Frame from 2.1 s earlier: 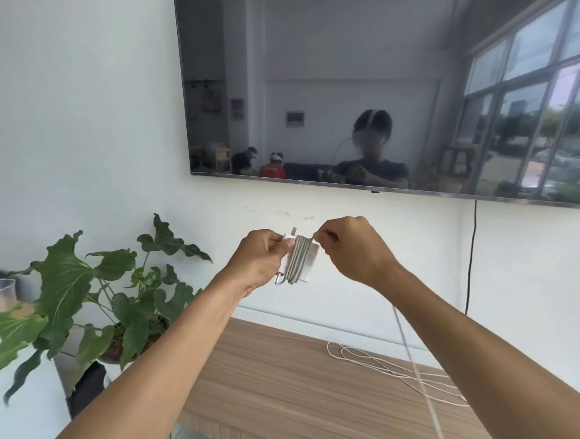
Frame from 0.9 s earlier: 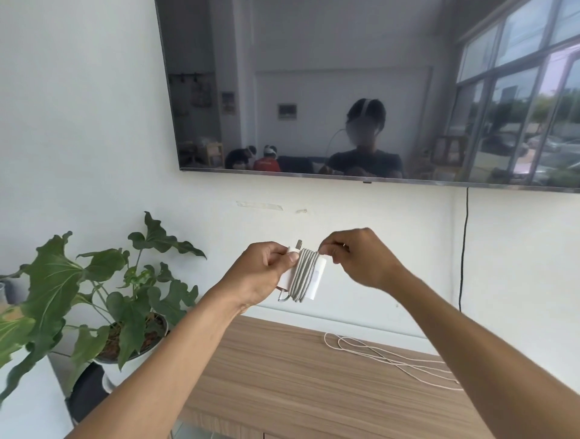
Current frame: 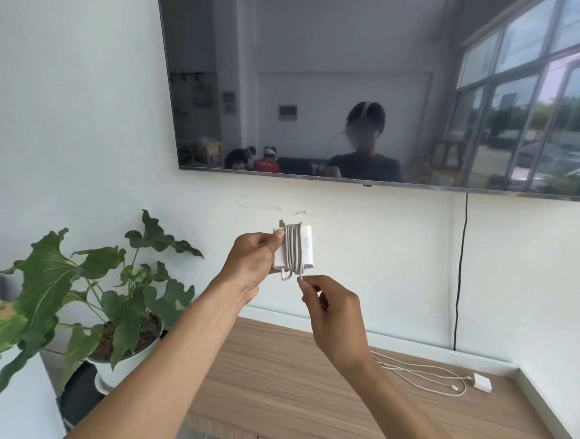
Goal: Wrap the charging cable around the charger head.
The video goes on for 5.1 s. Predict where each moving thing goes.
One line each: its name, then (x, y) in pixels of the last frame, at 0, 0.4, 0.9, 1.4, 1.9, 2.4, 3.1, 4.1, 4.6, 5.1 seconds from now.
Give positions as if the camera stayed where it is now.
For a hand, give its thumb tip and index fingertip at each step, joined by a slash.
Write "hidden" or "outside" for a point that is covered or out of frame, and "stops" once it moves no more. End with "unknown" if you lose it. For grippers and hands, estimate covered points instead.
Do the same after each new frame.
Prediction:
large white charger with cable: (294, 247) (303, 288) (301, 290) (286, 293) (291, 297) (291, 298) (287, 298) (283, 289) (286, 290) (275, 297)
left hand: (280, 230)/(288, 246) (299, 264)/(302, 266) (299, 268)/(293, 271) (293, 268)/(285, 278) (291, 279)/(285, 284) (292, 284)/(282, 289) (283, 287)/(276, 291) (278, 283)/(269, 278) (280, 276)/(276, 282) (264, 285)/(262, 288)
right hand: (305, 283)/(299, 288) (329, 275)/(320, 286) (308, 251)/(308, 263) (297, 273)/(288, 261) (292, 288)/(302, 276) (290, 290)/(299, 272) (289, 295)/(293, 272) (285, 289)/(286, 267) (288, 289)/(294, 270) (289, 283)/(295, 267)

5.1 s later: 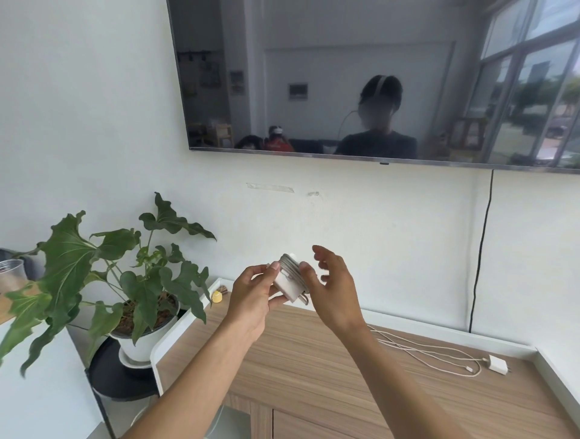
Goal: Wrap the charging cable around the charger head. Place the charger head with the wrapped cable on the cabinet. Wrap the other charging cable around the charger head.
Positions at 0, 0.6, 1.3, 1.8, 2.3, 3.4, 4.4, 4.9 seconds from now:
large white charger with cable: (290, 278) (305, 300) (291, 342) (281, 367) (277, 365) (277, 365) hidden hidden
small white charger with cable: (497, 365) (497, 365) (497, 365) (497, 365) (497, 365) (497, 365) (546, 342) outside
left hand: (278, 265)/(276, 268) (296, 300)/(296, 280) (286, 339)/(283, 333) (277, 359)/(274, 354) (254, 356)/(257, 354) (459, 340)/(458, 343) (528, 375)/(508, 360) (546, 277)/(541, 284)
right hand: (304, 263)/(309, 248) (307, 296)/(302, 298) (292, 336)/(291, 338) (277, 364)/(278, 363) (299, 347)/(298, 367) (506, 354)/(506, 363) (571, 392)/(566, 398) (533, 309)/(520, 316)

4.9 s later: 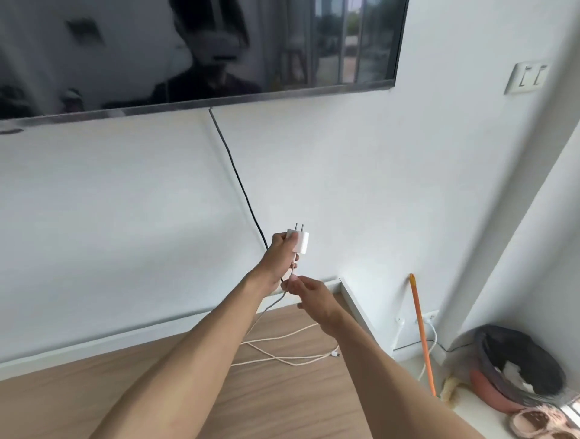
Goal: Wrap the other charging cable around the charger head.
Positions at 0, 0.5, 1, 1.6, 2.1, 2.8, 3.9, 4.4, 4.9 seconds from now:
small white charger with cable: (298, 242) (209, 265) (187, 223) (248, 212) (234, 261) (251, 231) (229, 277) (232, 248) (245, 250)
left hand: (296, 233)/(297, 239) (224, 242)/(231, 246) (207, 213)/(209, 223) (248, 213)/(256, 227) (246, 269)/(244, 270) (253, 242)/(263, 248) (249, 294)/(250, 279) (241, 250)/(255, 262) (257, 267)/(267, 268)
right hand: (291, 276)/(281, 289) (266, 221)/(259, 238) (225, 204)/(229, 217) (258, 245)/(248, 253) (252, 243)/(251, 252) (261, 264)/(256, 264) (256, 267)/(258, 275) (252, 262)/(252, 267) (265, 263)/(261, 264)

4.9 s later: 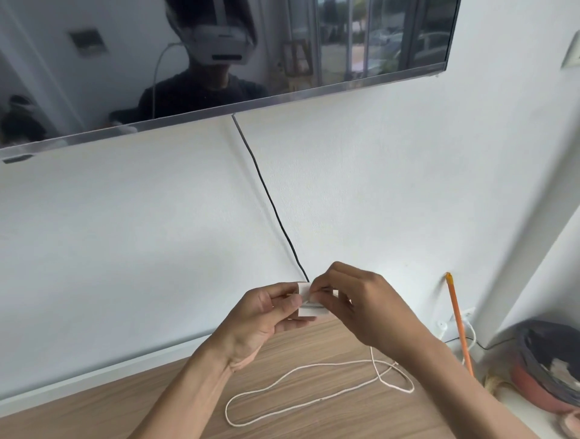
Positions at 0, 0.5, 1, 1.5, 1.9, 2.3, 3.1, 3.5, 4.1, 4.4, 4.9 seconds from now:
small white charger with cable: (313, 300) (314, 305) (301, 283) (303, 281) (299, 286) (306, 306) (291, 294) (293, 315) (290, 319) (282, 302) (280, 318)
left hand: (304, 297)/(312, 294) (303, 303)/(311, 289) (283, 282)/(297, 272) (292, 280)/(294, 273) (292, 287)/(292, 277) (288, 304)/(298, 291) (278, 292)/(276, 288) (293, 307)/(287, 305) (271, 314)/(284, 309) (268, 299)/(277, 300) (277, 312)/(275, 312)
right hand: (314, 293)/(309, 295) (315, 283)/(308, 286) (308, 281)/(284, 275) (287, 305)/(303, 331) (303, 304)/(316, 316) (298, 273)/(295, 283) (288, 319)/(308, 337) (289, 302)/(293, 306) (296, 307)/(282, 313) (284, 322)/(296, 349) (281, 308)/(292, 319)

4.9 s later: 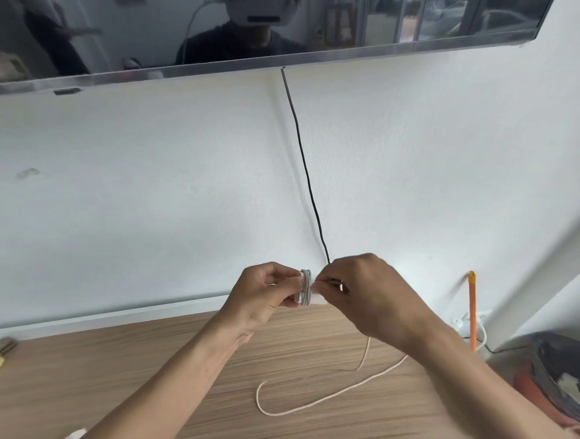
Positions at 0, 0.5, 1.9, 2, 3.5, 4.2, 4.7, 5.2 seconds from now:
small white charger with cable: (308, 287) (311, 278) (296, 274) (298, 261) (278, 273) (287, 277) (279, 280) (292, 281)
left hand: (305, 281)/(302, 280) (295, 267)/(308, 270) (285, 264)/(295, 269) (284, 256)/(296, 260) (267, 266)/(269, 273) (270, 268)/(288, 273) (268, 271)/(270, 276) (275, 272)/(293, 275)
right hand: (314, 277)/(321, 289) (317, 273)/(302, 275) (306, 268)/(299, 279) (303, 276)/(309, 298) (285, 291)/(297, 308) (304, 264)/(301, 284) (286, 295)/(294, 303) (313, 263)/(310, 284)

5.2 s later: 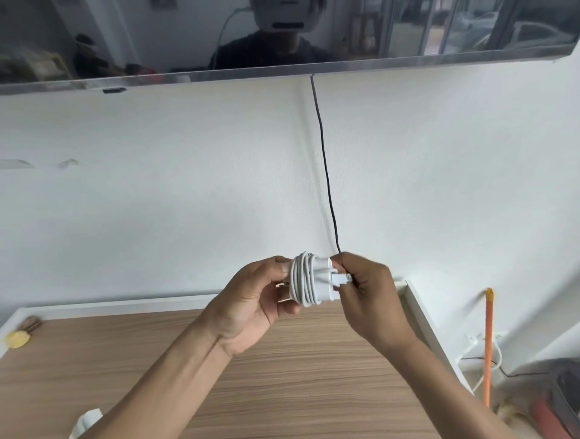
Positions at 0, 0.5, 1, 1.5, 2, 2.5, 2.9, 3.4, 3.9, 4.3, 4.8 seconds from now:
small white charger with cable: (311, 280) (303, 270) (302, 250) (300, 273) (308, 272) (319, 271) (317, 273) (300, 292) (289, 292) (279, 287) (277, 283)
left hand: (296, 269)/(312, 273) (293, 262)/(290, 264) (289, 242)/(306, 246) (292, 266)/(290, 267) (301, 264)/(316, 268) (308, 263)/(305, 262) (309, 267)/(316, 252) (313, 293)/(306, 267) (295, 290)/(297, 272) (287, 287)/(278, 268) (282, 282)/(276, 265)
right hand: (332, 264)/(329, 284) (316, 282)/(316, 292) (323, 258)/(335, 285) (319, 284)/(324, 296) (337, 274)/(332, 292) (322, 292)/(326, 309) (326, 290)/(342, 313) (315, 292)/(313, 296) (310, 288)/(300, 280) (300, 286)/(297, 278) (301, 284)/(294, 276)

